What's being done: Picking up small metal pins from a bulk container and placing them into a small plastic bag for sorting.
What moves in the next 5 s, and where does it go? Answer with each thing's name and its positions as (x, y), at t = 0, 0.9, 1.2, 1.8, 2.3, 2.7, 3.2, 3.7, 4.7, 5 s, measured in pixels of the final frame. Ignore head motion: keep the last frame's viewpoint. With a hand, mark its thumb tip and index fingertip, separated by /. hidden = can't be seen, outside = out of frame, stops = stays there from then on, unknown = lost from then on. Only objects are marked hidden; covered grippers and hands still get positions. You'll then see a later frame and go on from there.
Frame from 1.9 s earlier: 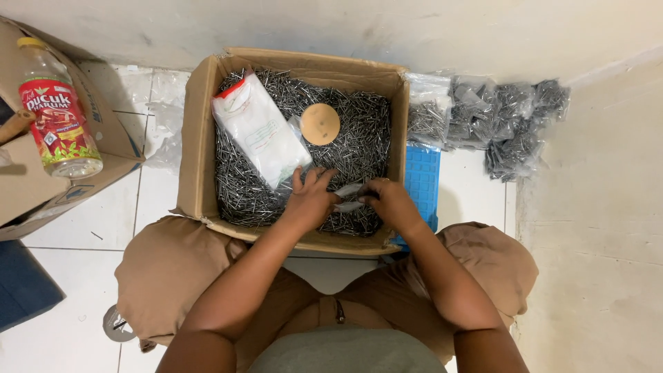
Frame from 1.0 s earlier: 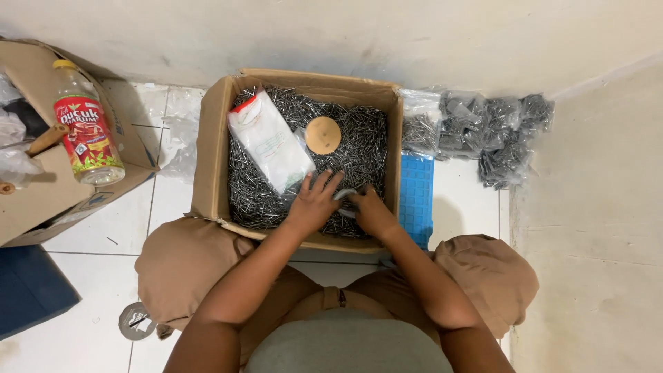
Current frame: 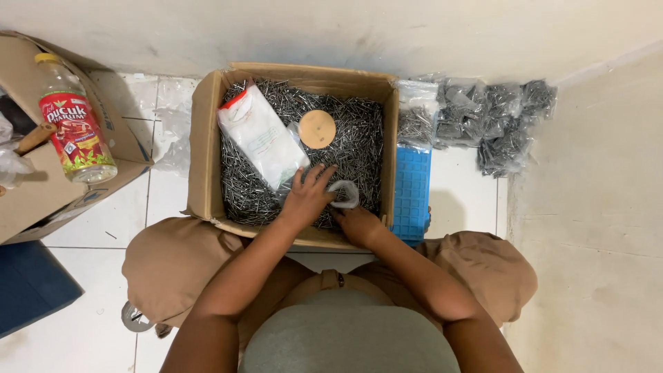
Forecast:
right hand: (347, 229)/(336, 214) (350, 219)/(346, 220) (349, 221)/(348, 224) (356, 223)/(344, 219) (352, 219)/(345, 217) (356, 192)/(351, 187) (356, 190)/(352, 184) (353, 188)/(349, 183) (352, 190)/(346, 185) (361, 190)/(355, 184)

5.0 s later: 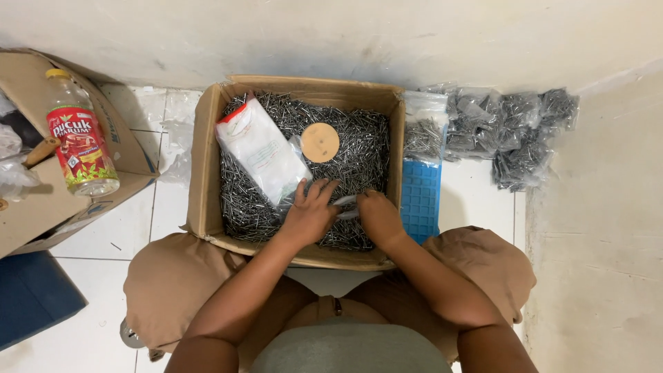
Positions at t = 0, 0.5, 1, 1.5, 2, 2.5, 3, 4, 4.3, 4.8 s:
right hand: (366, 207)/(360, 201) (356, 206)/(350, 202) (357, 208)/(349, 202) (353, 204)/(347, 201) (357, 208)/(352, 201) (353, 232)/(348, 227) (353, 243)/(354, 243) (361, 247)/(349, 241) (355, 241)/(349, 239) (355, 243)/(348, 242)

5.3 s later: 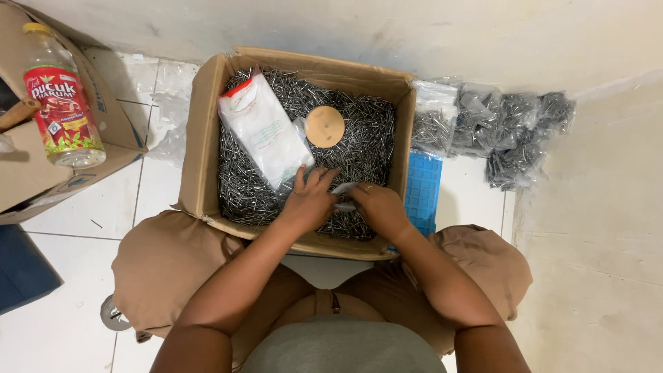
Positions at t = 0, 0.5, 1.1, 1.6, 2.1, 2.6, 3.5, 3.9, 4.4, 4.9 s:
right hand: (357, 201)/(351, 193) (355, 231)/(346, 230) (359, 230)/(357, 230) (364, 213)/(358, 207) (362, 197)/(357, 190) (363, 226)/(351, 217) (359, 208)/(357, 202) (354, 235)/(348, 230) (352, 231)/(355, 232) (359, 214)/(353, 209)

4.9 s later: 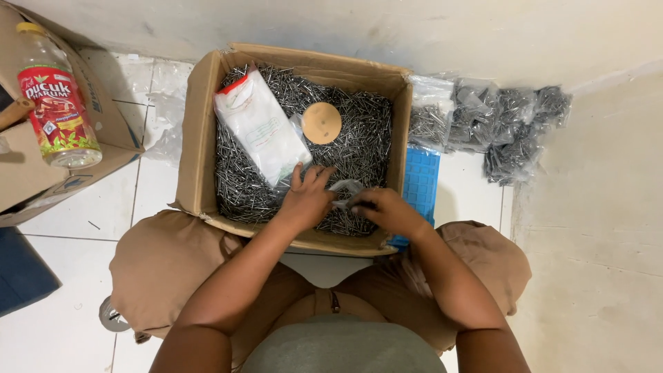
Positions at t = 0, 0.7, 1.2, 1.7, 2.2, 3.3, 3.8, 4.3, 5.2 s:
right hand: (356, 212)/(350, 206) (355, 234)/(347, 232) (357, 233)/(359, 236) (355, 232)/(358, 234) (357, 200)/(352, 197) (353, 237)/(351, 240) (355, 233)/(357, 234) (350, 223)/(342, 217) (358, 228)/(354, 225)

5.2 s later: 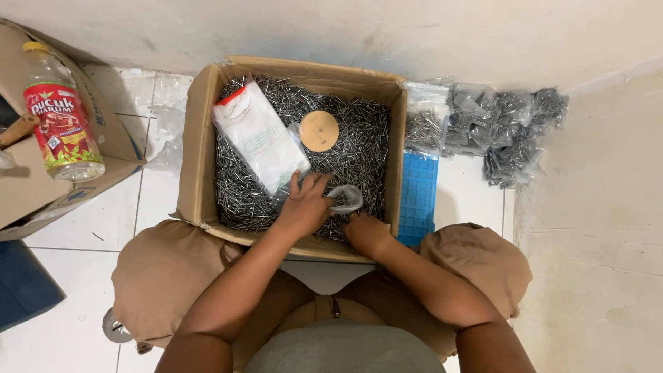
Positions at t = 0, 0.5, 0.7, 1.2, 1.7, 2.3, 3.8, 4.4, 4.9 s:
right hand: (358, 233)/(354, 229) (359, 229)/(360, 228) (361, 234)/(359, 229) (362, 232)/(355, 221) (358, 226)/(353, 219) (360, 204)/(354, 198) (362, 198)/(353, 191) (357, 232)/(349, 226) (357, 230)/(354, 228)

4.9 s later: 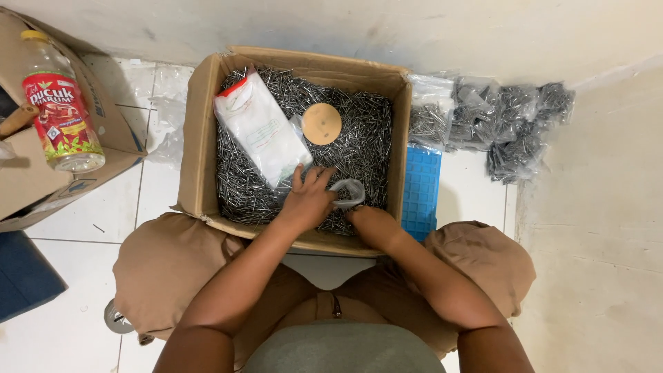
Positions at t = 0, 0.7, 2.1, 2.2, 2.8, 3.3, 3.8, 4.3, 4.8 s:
bunch of small metal pins: hidden (365, 211) (362, 192) (360, 193) (363, 187) (362, 189) hidden hidden hidden
right hand: (360, 225)/(356, 223) (364, 219)/(357, 210) (355, 194)/(348, 185) (352, 195)/(346, 187) (359, 192)/(353, 183) (358, 192)/(351, 184) (357, 196)/(349, 192) (367, 199)/(364, 193) (352, 235)/(350, 231)

